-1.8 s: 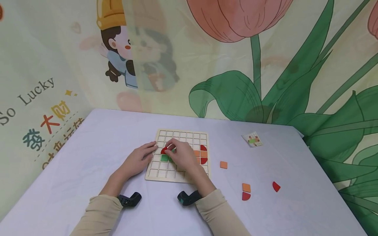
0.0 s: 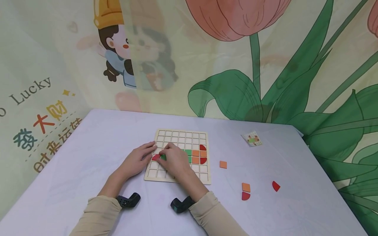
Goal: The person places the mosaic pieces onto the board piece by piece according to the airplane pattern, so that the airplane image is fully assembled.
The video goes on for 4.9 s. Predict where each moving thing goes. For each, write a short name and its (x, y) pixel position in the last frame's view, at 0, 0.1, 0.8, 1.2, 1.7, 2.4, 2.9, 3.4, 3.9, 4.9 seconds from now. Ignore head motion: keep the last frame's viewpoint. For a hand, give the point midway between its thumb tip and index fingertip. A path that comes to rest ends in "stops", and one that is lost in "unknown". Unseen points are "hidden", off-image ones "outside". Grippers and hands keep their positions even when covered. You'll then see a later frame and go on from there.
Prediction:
orange square tile: (223, 165) (223, 165) (223, 165) (223, 165) (223, 165) (223, 165) (223, 165) (223, 164) (221, 155) (218, 151)
right hand: (157, 157) (157, 157) (157, 157) (157, 157) (157, 156) (182, 144) (211, 150) (220, 163) (219, 156) (219, 152)

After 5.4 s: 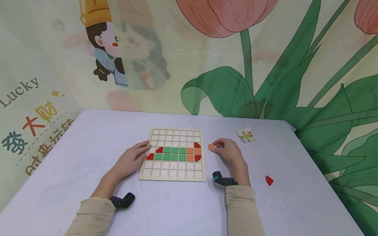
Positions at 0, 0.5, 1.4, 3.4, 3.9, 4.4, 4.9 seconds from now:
orange square tile: (211, 147) (209, 143) (191, 136) (176, 143) stops
right hand: (212, 148) (209, 144) (190, 137) (176, 143) stops

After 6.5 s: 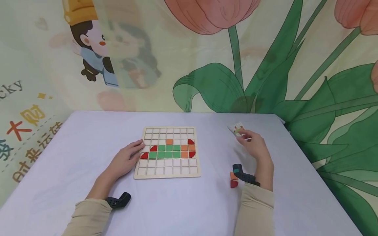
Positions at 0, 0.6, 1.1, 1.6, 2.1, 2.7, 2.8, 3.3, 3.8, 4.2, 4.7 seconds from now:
red quarter-circle tile: (261, 171) (262, 171) (247, 162) (223, 152) (213, 145) (208, 140) (208, 140) (204, 136) (185, 129) (173, 133) (170, 135)
right hand: (237, 136) (264, 162) (250, 156) (226, 149) (210, 149) (201, 145) (200, 145) (198, 140) (185, 129) (174, 132) (172, 134)

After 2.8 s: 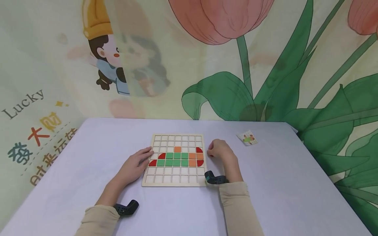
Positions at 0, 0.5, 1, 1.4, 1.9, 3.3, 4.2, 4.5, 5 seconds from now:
red quarter-circle tile: (216, 147) (212, 144) (194, 136) (181, 140) (179, 142) stops
right hand: (208, 153) (207, 147) (193, 136) (183, 138) (180, 141) (179, 143) stops

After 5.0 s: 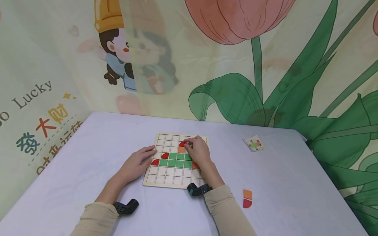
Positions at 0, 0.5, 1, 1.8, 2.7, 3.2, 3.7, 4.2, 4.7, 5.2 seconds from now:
orange square tile: (247, 194) (247, 194) (247, 194) (247, 194) (241, 187) (222, 163) (222, 162) (221, 160) stops
red quarter-circle tile: (247, 203) (247, 203) (247, 203) (247, 203) (241, 194) (224, 169) stops
right hand: (183, 143) (183, 143) (183, 141) (222, 154) (237, 193) (219, 168) (220, 163) stops

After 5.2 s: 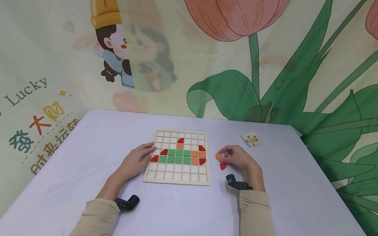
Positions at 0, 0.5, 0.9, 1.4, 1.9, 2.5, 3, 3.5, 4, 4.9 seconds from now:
orange square tile: (219, 156) (219, 156) (219, 155) (218, 153) (214, 152) (200, 151) (186, 158) (179, 166) stops
right hand: (218, 158) (218, 158) (218, 157) (217, 155) (213, 154) (199, 153) (184, 160) (178, 169) stops

